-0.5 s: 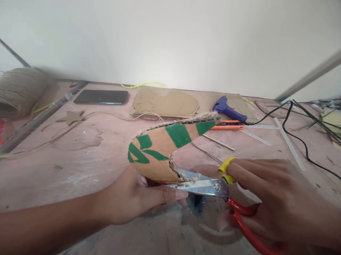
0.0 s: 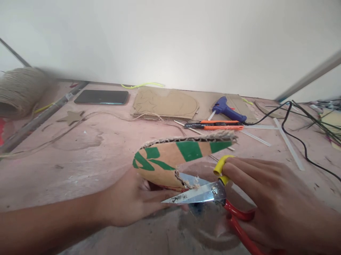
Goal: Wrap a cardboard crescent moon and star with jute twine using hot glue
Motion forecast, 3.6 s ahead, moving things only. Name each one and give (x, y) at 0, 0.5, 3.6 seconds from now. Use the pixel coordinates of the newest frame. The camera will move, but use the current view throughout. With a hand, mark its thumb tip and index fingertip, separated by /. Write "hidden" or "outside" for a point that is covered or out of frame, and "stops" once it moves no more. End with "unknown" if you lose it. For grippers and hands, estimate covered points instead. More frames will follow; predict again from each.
cardboard crescent moon with jute face: (161, 161) hidden (184, 154)
red and yellow scissors: (222, 193) (222, 191) (216, 150)
right hand: (221, 203)/(218, 190) (217, 203)/(216, 188) (227, 174)/(228, 178)

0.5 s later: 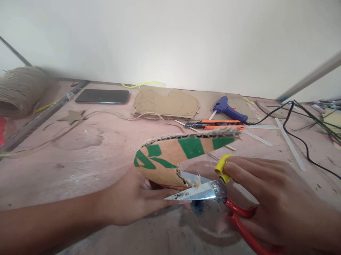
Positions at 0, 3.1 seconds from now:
red and yellow scissors: (223, 191) (217, 150)
right hand: (218, 203)/(217, 188) (228, 174)/(229, 178)

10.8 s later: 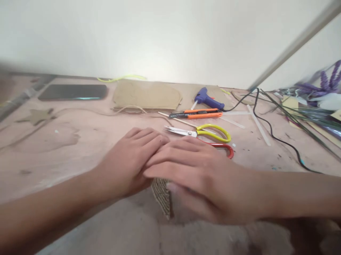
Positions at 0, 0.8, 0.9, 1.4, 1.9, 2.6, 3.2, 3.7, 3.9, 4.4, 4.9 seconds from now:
cardboard crescent moon with jute face: (161, 191) (158, 137) (157, 139) (148, 134) stops
left hand: (164, 160)/(170, 153) (144, 141)/(161, 136) (143, 137)/(162, 136) (180, 189)/(181, 189) (190, 202)/(169, 201) (186, 208)/(168, 205) (189, 216)/(168, 209) (184, 217)/(168, 208) (185, 217)/(167, 207) (185, 215)/(169, 207) (186, 213)/(169, 208)
right hand: (174, 173)/(151, 171) (192, 154)/(184, 148) (193, 154)/(190, 155) (189, 200)/(169, 186) (187, 202)/(167, 191) (192, 202)/(168, 199) (190, 198)/(168, 198) (189, 200)/(171, 198) (191, 200)/(170, 199) (192, 202)/(171, 199) (191, 204)/(173, 203)

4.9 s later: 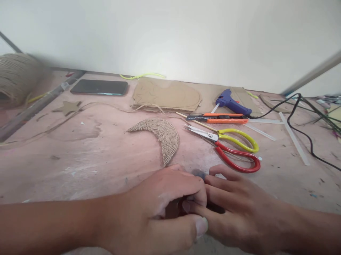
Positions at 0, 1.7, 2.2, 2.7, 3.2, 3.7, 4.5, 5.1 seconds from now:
red and yellow scissors: (218, 140) (218, 140) (253, 133) (274, 131) stops
small cardboard star: (68, 107) (68, 107) (80, 111) (105, 121) (192, 211) (192, 211) (203, 218) (198, 201)
jute twine strand: (106, 104) (106, 104) (106, 104) (106, 104) (107, 107) (81, 120) (81, 158) (82, 154)
right hand: (207, 219)/(186, 211) (227, 149)/(222, 132) (257, 152)/(262, 132) (263, 155)/(256, 148) (250, 154)/(246, 164) (191, 237)/(172, 232) (206, 221)/(201, 198) (206, 196)/(200, 184)

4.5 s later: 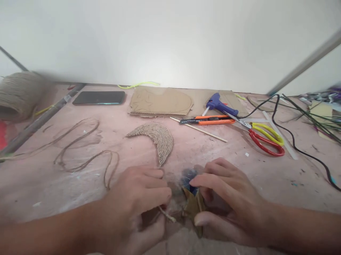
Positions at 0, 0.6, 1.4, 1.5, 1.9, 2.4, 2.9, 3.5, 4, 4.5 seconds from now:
small cardboard star: (194, 208) (190, 195) (187, 190) (187, 190) (187, 188) (185, 188) (184, 204) (186, 196) (184, 205) (184, 208)
left hand: (168, 210)/(163, 222) (177, 200)/(175, 202) (177, 199)/(182, 195) (177, 199)/(182, 191) (173, 185)/(169, 199) (161, 199)/(159, 220) (184, 209)/(170, 211) (171, 194)/(170, 202) (169, 205)/(170, 211) (171, 209)/(184, 206)
right hand: (196, 210)/(192, 190) (198, 190)/(192, 180) (200, 189)/(193, 190) (201, 186)/(194, 189) (202, 187)/(194, 180) (198, 194)/(192, 186) (207, 197)/(194, 193) (201, 190)/(196, 192) (216, 122)/(214, 106) (220, 113)/(225, 105)

